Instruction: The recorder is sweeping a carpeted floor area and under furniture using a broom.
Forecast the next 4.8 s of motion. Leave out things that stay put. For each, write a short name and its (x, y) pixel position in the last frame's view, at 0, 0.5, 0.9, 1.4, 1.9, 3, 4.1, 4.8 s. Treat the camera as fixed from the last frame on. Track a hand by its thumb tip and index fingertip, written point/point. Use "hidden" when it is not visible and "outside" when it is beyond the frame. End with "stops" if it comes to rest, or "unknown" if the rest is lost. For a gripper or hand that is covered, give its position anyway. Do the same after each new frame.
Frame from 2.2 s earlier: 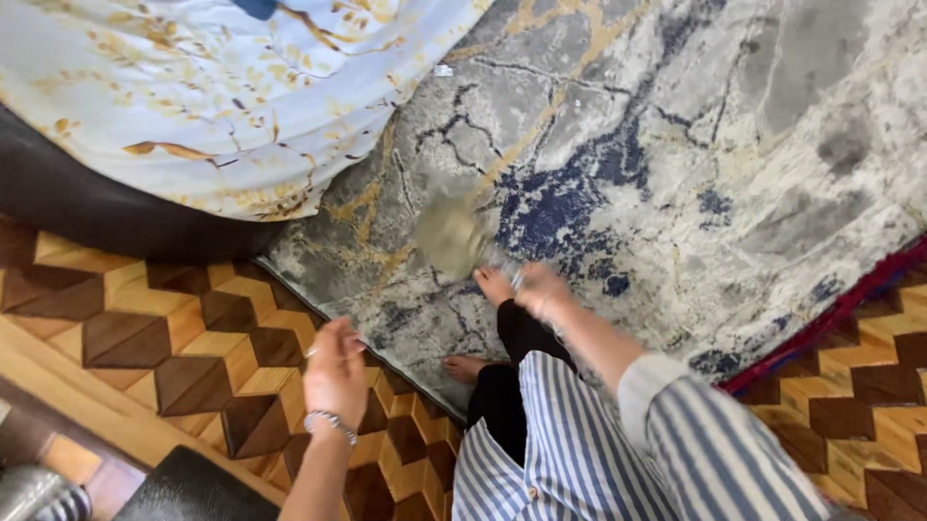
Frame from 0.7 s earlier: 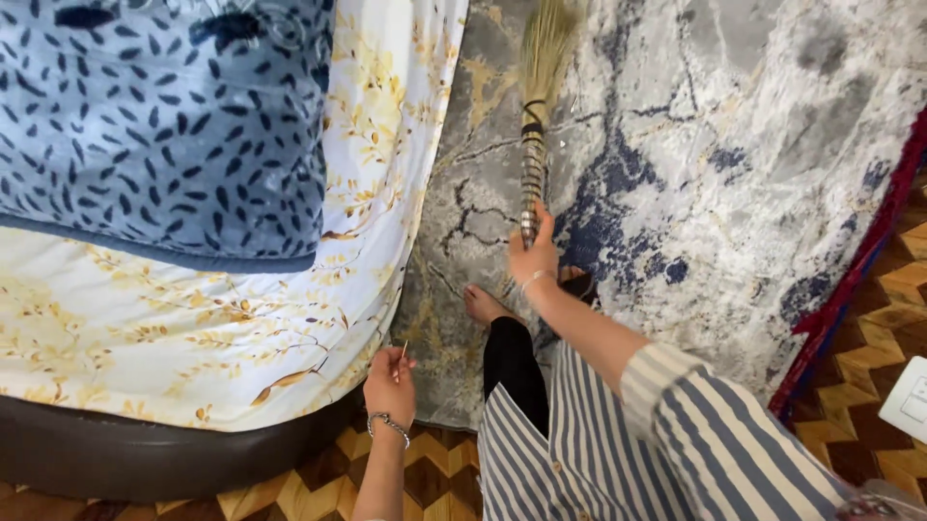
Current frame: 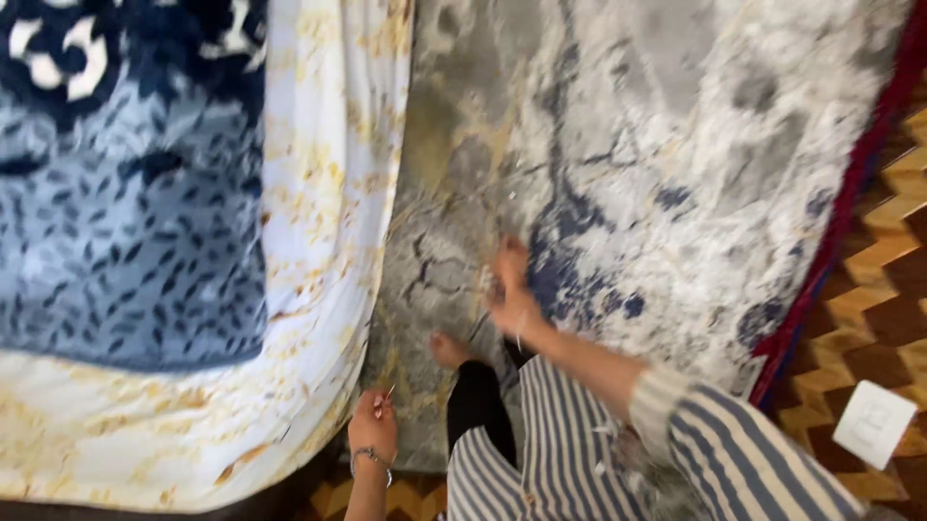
straw hand broom: (456, 203) (519, 32) (494, 265) (534, 122) (584, 65) (649, 33) (612, 104) (614, 308)
small thin white stick: (387, 395) (450, 297) (453, 276) (455, 270) hidden hidden hidden hidden
left hand: (387, 396)/(386, 393) (444, 304)/(444, 298) (447, 284)/(448, 277) (446, 275)/(448, 268) (454, 275)/(455, 268) (490, 233)/(485, 233) (487, 235)/(489, 225) (476, 182)/(481, 183)
right hand: (489, 293)/(498, 266) (515, 120)/(530, 99) (552, 286)/(536, 262) (595, 220)/(597, 191) (616, 193)/(621, 168) (657, 149)/(658, 124) (635, 176)/(637, 158) (522, 334)/(523, 333)

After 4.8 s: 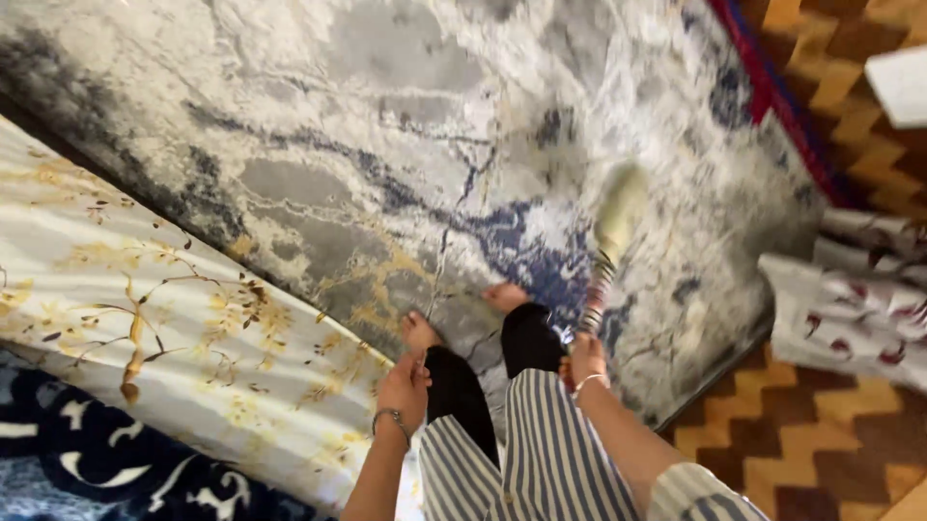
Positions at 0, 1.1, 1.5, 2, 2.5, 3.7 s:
straw hand broom: (608, 249) (505, 223) (521, 195) (469, 162) (626, 399) (630, 200)
small thin white stick: hidden (335, 364) (354, 354) (378, 341) (403, 328) (585, 337)
left hand: (416, 371)/(420, 360) (331, 375)/(334, 362) (346, 356)/(349, 351) (350, 348)/(355, 341) (395, 334)/(402, 325) (581, 339)/(586, 334)
right hand: (571, 346)/(571, 342) (471, 285)/(470, 284) (509, 311)/(519, 323) (463, 279)/(470, 271) (588, 416)/(583, 415) (612, 297)/(604, 283)

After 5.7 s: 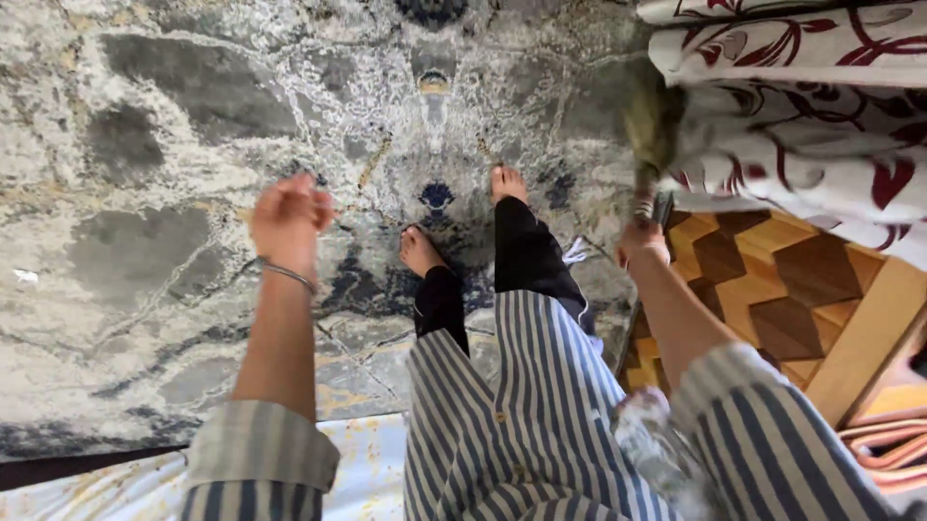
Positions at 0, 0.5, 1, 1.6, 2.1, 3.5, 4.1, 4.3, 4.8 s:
straw hand broom: (647, 152) (445, 84) (539, 41) (673, 42) (595, 43) (321, 113) (106, 259) (259, 152) (52, 253)
left hand: (308, 194)/(308, 183) (319, 169)/(324, 153) (328, 204)/(339, 193) (355, 190)/(367, 181) (355, 186)/(366, 175) (277, 311)/(284, 301) (233, 339)/(237, 327) (222, 343)/(227, 331) (229, 354)/(231, 342)
right hand: (609, 232)/(608, 229) (560, 180)/(552, 151) (557, 166)/(563, 127) (578, 121)/(578, 108) (640, 157)/(648, 137) (430, 207)/(430, 176) (236, 264)/(233, 231) (347, 246)/(354, 226) (157, 259)/(172, 238)

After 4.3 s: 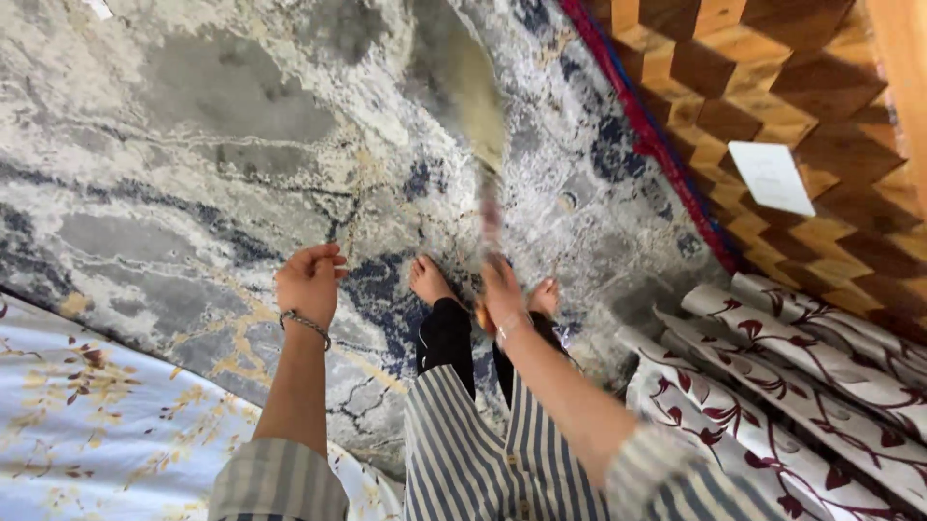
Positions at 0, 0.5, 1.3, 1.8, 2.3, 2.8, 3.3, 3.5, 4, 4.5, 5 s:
straw hand broom: (487, 156) (282, 70) outside outside outside outside (323, 58) (166, 74) (385, 254) outside (259, 19)
left hand: (323, 257)/(335, 250) (308, 268)/(319, 260) (280, 160)/(292, 148) (292, 94)/(301, 81) (273, 127)/(283, 115) (299, 166)/(308, 155) (338, 242)/(340, 229) (384, 276)/(382, 261) (440, 299)/(435, 285) (394, 245)/(393, 231) (308, 203)/(309, 188)
right hand: (486, 268)/(490, 256) (364, 157)/(370, 147) (429, 64)/(434, 65) (470, 19)/(481, 46) outside/(515, 16) (298, 3)/outside (379, 93)/(394, 101) (347, 89)/(354, 68) (495, 198)/(479, 188) outside outside

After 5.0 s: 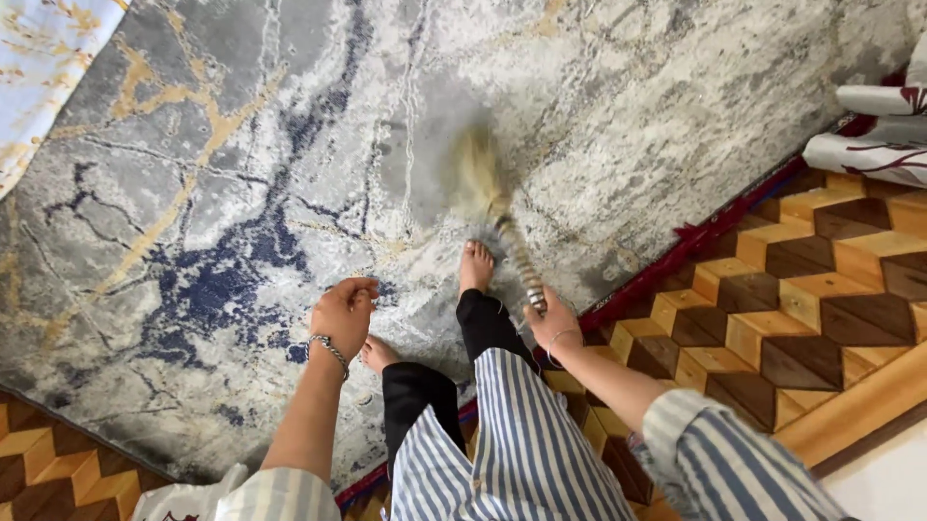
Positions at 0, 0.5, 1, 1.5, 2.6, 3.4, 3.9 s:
straw hand broom: (495, 210) (492, 230) (484, 244) (464, 308) (538, 9) outside (216, 212)
left hand: (361, 292)/(373, 285) (364, 284)/(376, 278) (365, 290)/(374, 282) (371, 287)/(381, 282) (370, 269)/(375, 266) (298, 225)/(302, 222) (129, 203)/(141, 199)
right hand: (524, 319)/(535, 306) (529, 327)/(540, 288) (538, 308)/(545, 270) (529, 339)/(513, 304) (525, 97)/(537, 79) (501, 74)/(513, 84) (250, 228)/(271, 204)

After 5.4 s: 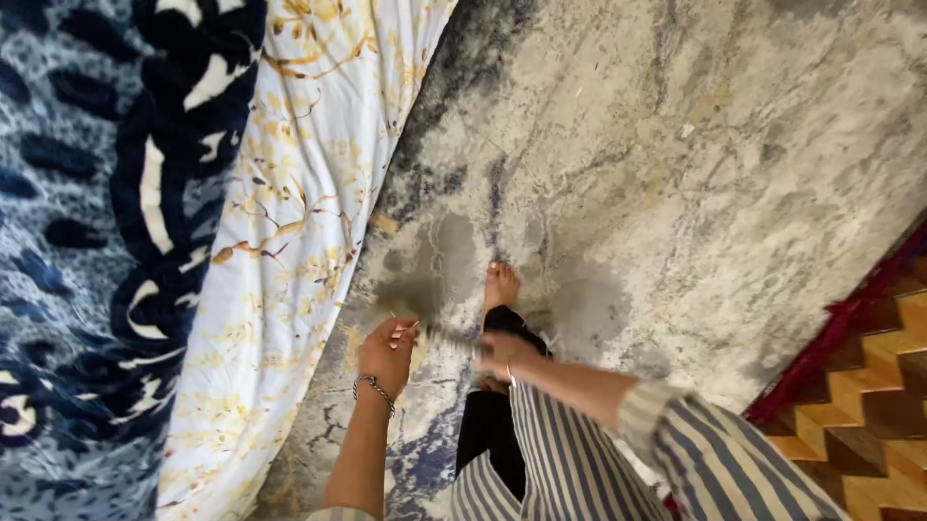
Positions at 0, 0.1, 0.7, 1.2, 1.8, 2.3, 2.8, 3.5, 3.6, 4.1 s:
straw hand broom: (432, 333) (433, 243) (447, 282) (629, 84) (586, 43) (531, 104) (534, 29) (609, 108) (675, 78) (578, 150)
left hand: (411, 329)/(414, 325) (409, 322)/(412, 317) (414, 296)/(413, 299) (430, 280)/(429, 285) (421, 276)/(418, 281) (441, 273)/(439, 278) (420, 292)/(416, 297) (446, 280)/(443, 282) (444, 283)/(441, 285) (428, 253)/(423, 256)
right hand: (480, 350)/(484, 337) (483, 277)/(485, 270) (508, 329)/(509, 313) (597, 203)/(619, 192) (562, 69)/(589, 48) (511, 214)/(528, 197) (533, 111)/(553, 95) (605, 203)/(622, 193) (623, 188)/(644, 174) (536, 261)/(560, 243)

